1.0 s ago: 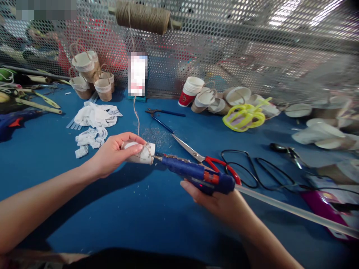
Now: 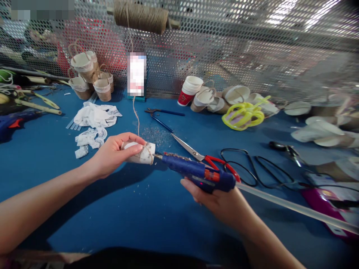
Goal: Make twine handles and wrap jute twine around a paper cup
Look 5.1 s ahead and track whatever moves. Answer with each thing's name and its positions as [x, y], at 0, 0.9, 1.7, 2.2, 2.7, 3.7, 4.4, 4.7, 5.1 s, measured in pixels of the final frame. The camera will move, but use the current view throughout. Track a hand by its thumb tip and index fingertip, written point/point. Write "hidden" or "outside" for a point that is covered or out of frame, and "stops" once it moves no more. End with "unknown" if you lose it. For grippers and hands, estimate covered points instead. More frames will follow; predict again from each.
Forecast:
blue hot glue gun: [199, 174] [200, 171] [201, 169] [201, 171] [203, 169] [201, 171] [201, 173] [202, 172] [205, 169]

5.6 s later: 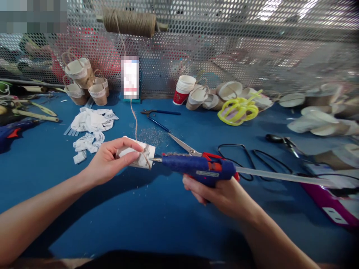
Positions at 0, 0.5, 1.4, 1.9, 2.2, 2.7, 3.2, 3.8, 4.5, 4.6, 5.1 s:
blue hot glue gun: [199, 168] [201, 166] [201, 166] [198, 166] [199, 166] [197, 168] [198, 166] [201, 161] [200, 165] [202, 162] [203, 160]
left hand: [140, 153]/[141, 153] [140, 154]/[142, 154] [139, 154]/[141, 154] [140, 154]/[142, 154] [140, 153]/[141, 153] [139, 151]/[140, 151] [138, 155]/[140, 155] [138, 159]/[141, 160] stops
right hand: [182, 176]/[189, 186] [183, 175]/[190, 184] [184, 176]/[190, 184] [181, 176]/[184, 181] [181, 176]/[184, 182] [180, 177]/[184, 183] [182, 176]/[184, 184] [184, 170]/[186, 179] [185, 176]/[186, 183] stops

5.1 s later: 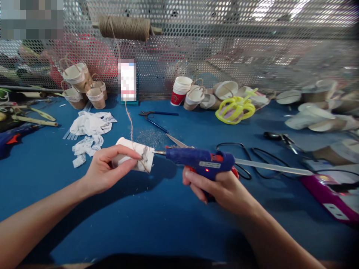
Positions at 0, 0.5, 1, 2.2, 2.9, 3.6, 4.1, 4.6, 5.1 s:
white paper cup: [135, 155] [134, 154] [134, 155] [121, 141] [125, 145] [134, 163] [135, 164] [135, 165] [133, 162]
blue hot glue gun: [200, 161] [199, 165] [200, 161] [161, 137] [181, 125] hidden hidden [182, 127] [182, 127]
jute twine strand: [131, 122] [130, 121] [129, 121] [110, 114] [118, 116] [145, 108] [140, 124] [133, 124] [139, 121]
left hand: [134, 161]/[138, 160] [133, 160]/[137, 160] [134, 160]/[138, 160] [120, 139]/[124, 136] [124, 144]/[127, 143] [137, 159]/[140, 151] [139, 158]/[138, 151] [139, 165]/[137, 158] [137, 157]/[133, 152]
right hand: [184, 173]/[187, 184] [184, 176]/[186, 187] [183, 172]/[187, 183] [162, 140]/[167, 147] [181, 126]/[187, 131] [145, 129]/[145, 136] [145, 146]/[147, 144] [138, 151]/[140, 151] [141, 141]/[146, 144]

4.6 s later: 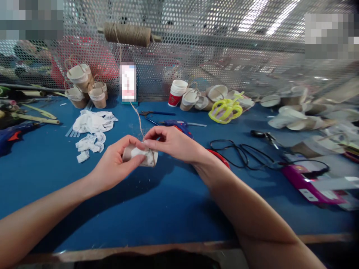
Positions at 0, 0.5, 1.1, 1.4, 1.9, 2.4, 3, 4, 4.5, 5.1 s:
white paper cup: [141, 156] [140, 154] [140, 154] [139, 154] [139, 153] [139, 152] [139, 153] [139, 150] [143, 143] [144, 145]
jute twine strand: [139, 120] [146, 116] [147, 118] [148, 118] [147, 118] [147, 117] [146, 118] [148, 114] [153, 116] [146, 113]
left hand: [145, 156]/[143, 150] [143, 148]/[139, 145] [144, 148]/[139, 145] [143, 148]/[138, 145] [143, 147]/[139, 145] [142, 147]/[138, 145] [142, 147]/[138, 144] [140, 152]/[139, 148] [145, 158]/[147, 145] [153, 140]/[153, 125]
right hand: [144, 143]/[145, 144] [148, 134]/[152, 137] [148, 132]/[152, 136] [148, 132]/[152, 136] [148, 133]/[152, 136] [150, 131]/[152, 136] [148, 135]/[151, 137] [149, 132]/[153, 135] [156, 133]/[161, 132] [153, 142]/[155, 134]

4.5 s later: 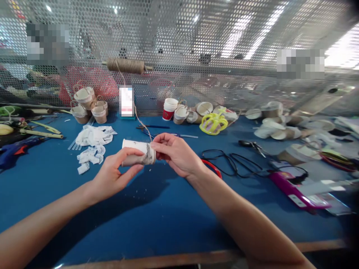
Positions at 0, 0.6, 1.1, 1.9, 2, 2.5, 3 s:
jute twine strand: [146, 129] [140, 127] [137, 126] [131, 127] stops
left hand: [140, 166]/[142, 154] [146, 150]/[147, 137] [143, 150]/[146, 144] [141, 145]/[137, 145] [141, 145]/[137, 145] [139, 144]/[135, 144] [139, 145]/[134, 145]
right hand: [149, 143]/[154, 143] [147, 152]/[149, 145] [145, 153]/[140, 148] [161, 135]/[169, 143] [158, 142]/[165, 146] [181, 132]/[180, 132] unknown

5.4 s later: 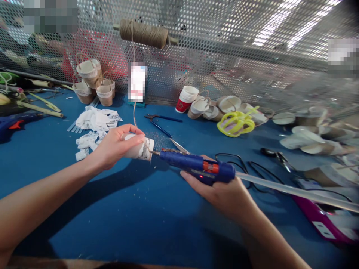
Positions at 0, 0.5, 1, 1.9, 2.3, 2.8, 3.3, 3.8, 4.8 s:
blue hot glue gun: hidden hidden [201, 165] [204, 161] [207, 161] [212, 162] [215, 160] [210, 164] [211, 164]

